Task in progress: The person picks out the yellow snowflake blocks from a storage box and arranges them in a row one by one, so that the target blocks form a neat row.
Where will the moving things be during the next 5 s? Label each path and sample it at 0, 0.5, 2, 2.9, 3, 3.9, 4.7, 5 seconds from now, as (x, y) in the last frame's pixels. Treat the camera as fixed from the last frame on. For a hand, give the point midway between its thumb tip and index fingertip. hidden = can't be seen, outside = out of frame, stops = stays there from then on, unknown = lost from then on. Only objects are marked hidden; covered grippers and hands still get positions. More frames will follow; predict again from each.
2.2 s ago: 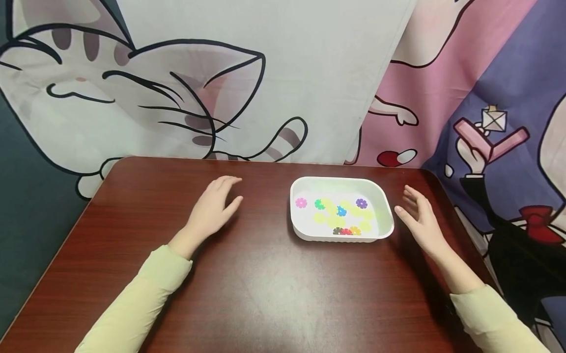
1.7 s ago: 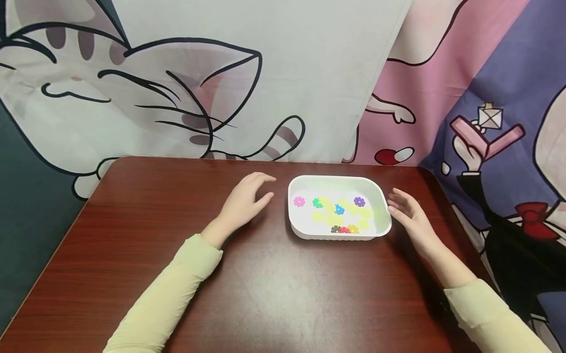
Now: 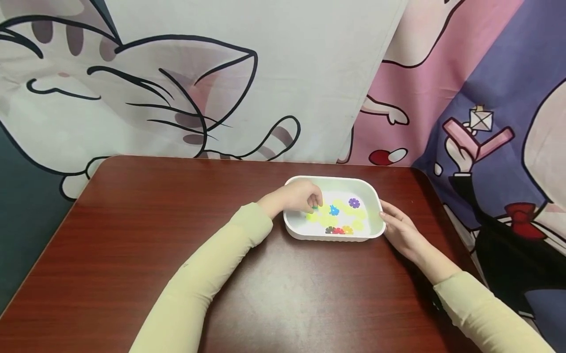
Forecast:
yellow snowflake block: (312, 218) (313, 218) (308, 192) (258, 205) (255, 207) (254, 211) stops
left hand: (316, 209) (312, 217) (307, 190) (255, 202) (253, 203) (250, 206) (291, 179) (309, 182)

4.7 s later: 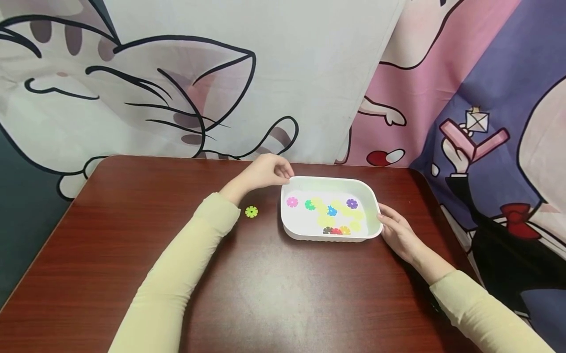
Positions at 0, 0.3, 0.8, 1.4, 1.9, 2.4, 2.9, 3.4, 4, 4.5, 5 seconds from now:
yellow snowflake block: (317, 203) (317, 203) (317, 203) (317, 203) (317, 203) (318, 203) (318, 200) (306, 187) (267, 189) (238, 203) (237, 211)
left hand: (289, 179) (306, 182) (318, 195) (318, 202) (316, 204) (318, 203) (320, 196) (306, 182) (265, 183) (235, 198) (233, 205)

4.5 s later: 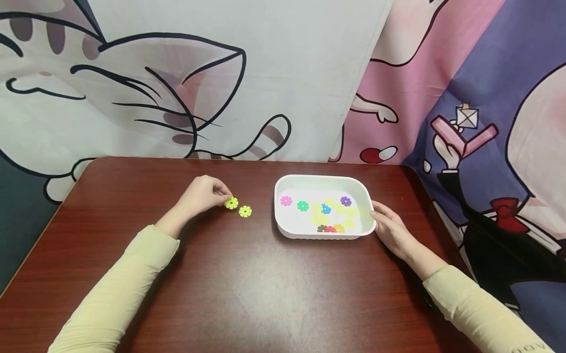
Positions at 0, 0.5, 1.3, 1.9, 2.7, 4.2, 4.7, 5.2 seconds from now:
left hand: (228, 198) (227, 205) (226, 206) (239, 191) (293, 180) (318, 207) (318, 209) (321, 205)

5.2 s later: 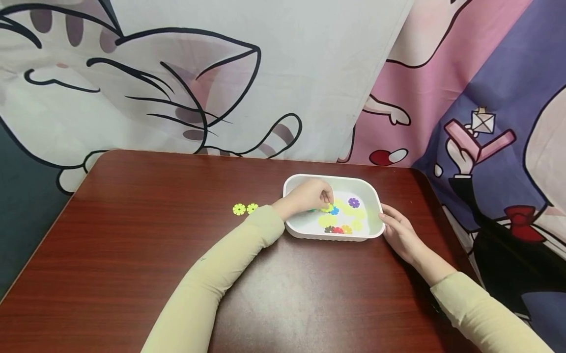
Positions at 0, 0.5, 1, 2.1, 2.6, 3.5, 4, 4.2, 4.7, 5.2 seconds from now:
yellow snowflake block: (327, 207) (321, 198) (293, 190) (226, 204) (225, 208) stops
left hand: (329, 205) (323, 194) (292, 186) (223, 199) (221, 203) (221, 204) (235, 192) (249, 186) (285, 179) (315, 188)

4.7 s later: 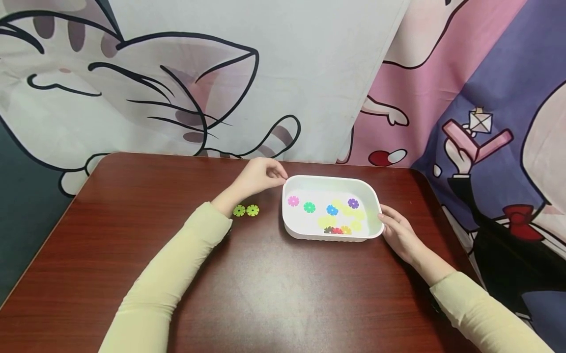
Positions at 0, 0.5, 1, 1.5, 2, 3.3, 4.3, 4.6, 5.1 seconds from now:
yellow snowflake block: (324, 223) (324, 223) (324, 223) (324, 223) (325, 223) (325, 214) (278, 193) (254, 194) (222, 198)
left hand: (284, 180) (314, 189) (328, 205) (328, 218) (327, 222) (328, 210) (278, 188) (253, 189) (220, 193)

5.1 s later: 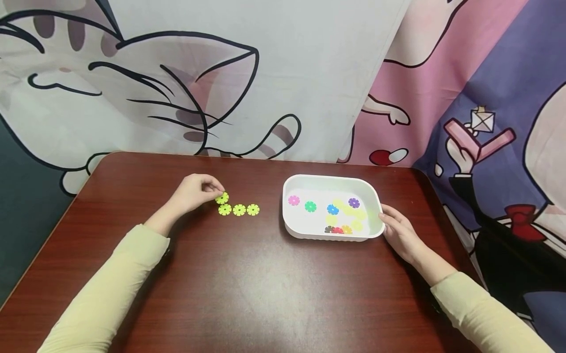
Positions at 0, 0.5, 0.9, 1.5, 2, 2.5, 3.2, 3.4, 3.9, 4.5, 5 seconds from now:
yellow snowflake block: (222, 197) (208, 206) stops
left hand: (220, 193) (205, 200) (206, 203) (206, 205) (207, 204) (212, 194) (269, 180) (285, 182) (319, 192) (337, 207) (334, 219)

